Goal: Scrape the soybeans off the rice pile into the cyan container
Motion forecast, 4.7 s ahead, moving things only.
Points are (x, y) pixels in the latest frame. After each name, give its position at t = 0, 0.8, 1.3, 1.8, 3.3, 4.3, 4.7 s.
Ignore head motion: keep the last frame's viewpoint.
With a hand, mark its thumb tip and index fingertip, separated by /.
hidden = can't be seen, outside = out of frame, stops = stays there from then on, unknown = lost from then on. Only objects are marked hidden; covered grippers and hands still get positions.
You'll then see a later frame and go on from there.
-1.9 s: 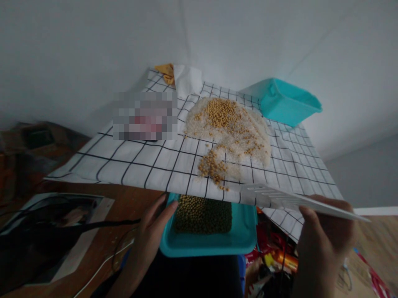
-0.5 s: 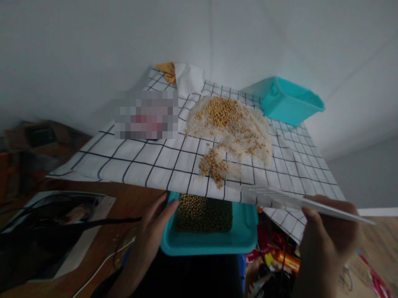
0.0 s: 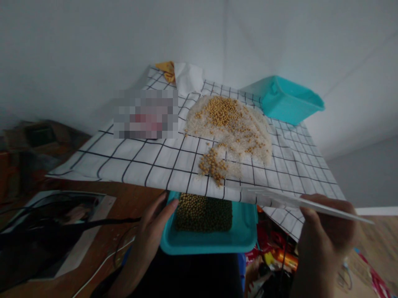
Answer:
white slotted plastic board: (297, 202) (296, 201) (295, 205) (298, 199) (292, 207) (293, 192) (294, 193)
right hand: (299, 205)/(315, 211) (298, 202)/(315, 209) (298, 206)/(314, 214) (301, 203)/(318, 209) (295, 205)/(308, 212) (299, 199)/(314, 203) (300, 199)/(315, 204)

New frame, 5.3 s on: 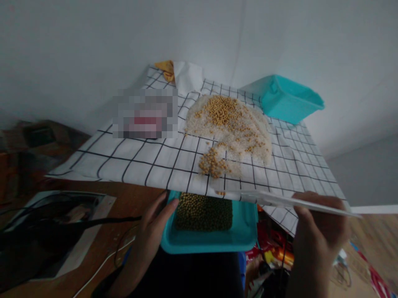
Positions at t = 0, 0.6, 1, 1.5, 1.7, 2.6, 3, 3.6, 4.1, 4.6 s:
white slotted plastic board: (289, 201) (285, 184) (294, 187) (286, 188) (284, 186) (282, 190) (284, 203) (288, 178) (283, 186) (283, 202)
right hand: (295, 203)/(308, 210) (290, 193)/(306, 197) (300, 195)/(316, 200) (291, 195)/(306, 199) (289, 194)/(303, 198) (287, 194)/(300, 199) (290, 202)/(302, 208) (293, 188)/(314, 192) (288, 193)/(301, 198) (288, 200)/(301, 208)

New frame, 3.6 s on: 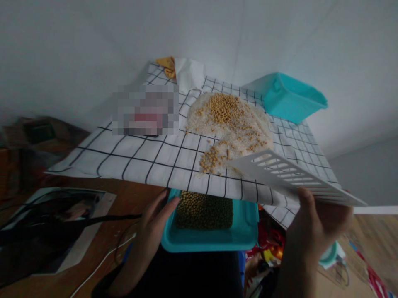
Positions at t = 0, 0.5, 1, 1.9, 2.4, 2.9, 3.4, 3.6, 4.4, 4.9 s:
white slotted plastic board: (290, 178) (285, 186) (286, 202) (294, 179) (281, 185) (277, 194) (279, 196) (278, 197) (287, 165) (284, 179)
right hand: (296, 188)/(317, 192) (290, 193)/(303, 198) (290, 200)/(304, 208) (299, 189)/(317, 196) (288, 193)/(302, 197) (281, 196)/(294, 202) (283, 199)/(296, 204) (284, 200)/(296, 206) (294, 177)/(309, 183) (291, 186)/(303, 191)

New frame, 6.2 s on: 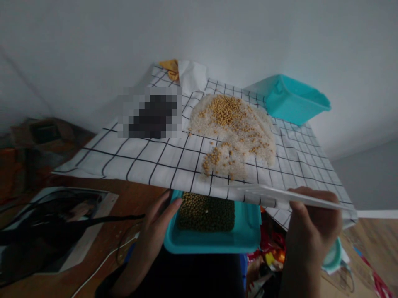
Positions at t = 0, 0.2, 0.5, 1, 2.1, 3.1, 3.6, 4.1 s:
white slotted plastic board: (285, 196) (278, 183) (279, 192) (278, 194) (215, 128) (244, 126) (276, 176) (278, 181)
right hand: (290, 197)/(302, 205) (284, 189)/(298, 195) (283, 193)/(297, 200) (281, 197)/(293, 205) (229, 118)/(230, 111) (261, 118)/(257, 111) (287, 181)/(293, 183) (287, 187)/(298, 190)

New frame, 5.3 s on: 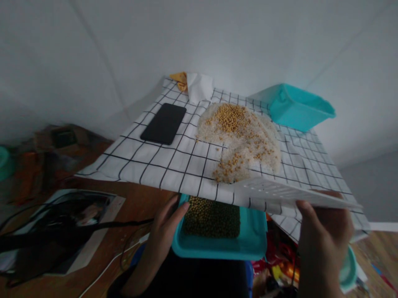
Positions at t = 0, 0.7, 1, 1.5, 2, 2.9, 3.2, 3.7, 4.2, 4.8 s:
white slotted plastic board: (289, 193) (284, 187) (292, 197) (293, 188) (286, 194) (285, 189) (284, 191) (291, 190) (288, 199) (282, 185)
right hand: (296, 198)/(308, 202) (292, 192)/(304, 198) (295, 199)/(308, 205) (299, 194)/(313, 200) (290, 197)/(303, 201) (295, 196)/(306, 201) (294, 197)/(306, 202) (296, 196)/(308, 202) (294, 202)/(307, 206) (290, 188)/(304, 194)

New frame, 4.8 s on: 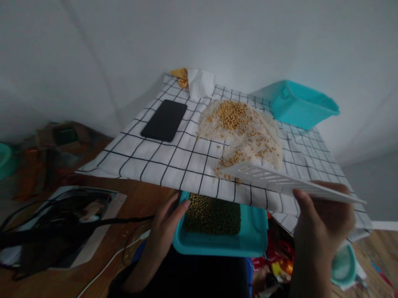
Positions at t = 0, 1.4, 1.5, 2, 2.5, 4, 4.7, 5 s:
white slotted plastic board: (284, 183) (297, 192) (296, 193) (303, 202) (313, 207) (308, 197) (301, 198) (299, 206)
right hand: (292, 187)/(306, 193) (304, 197)/(317, 203) (304, 199)/(318, 204) (307, 207)/(325, 212) (314, 209)/(330, 213) (312, 204)/(328, 209) (306, 203)/(319, 208) (306, 208)/(320, 214)

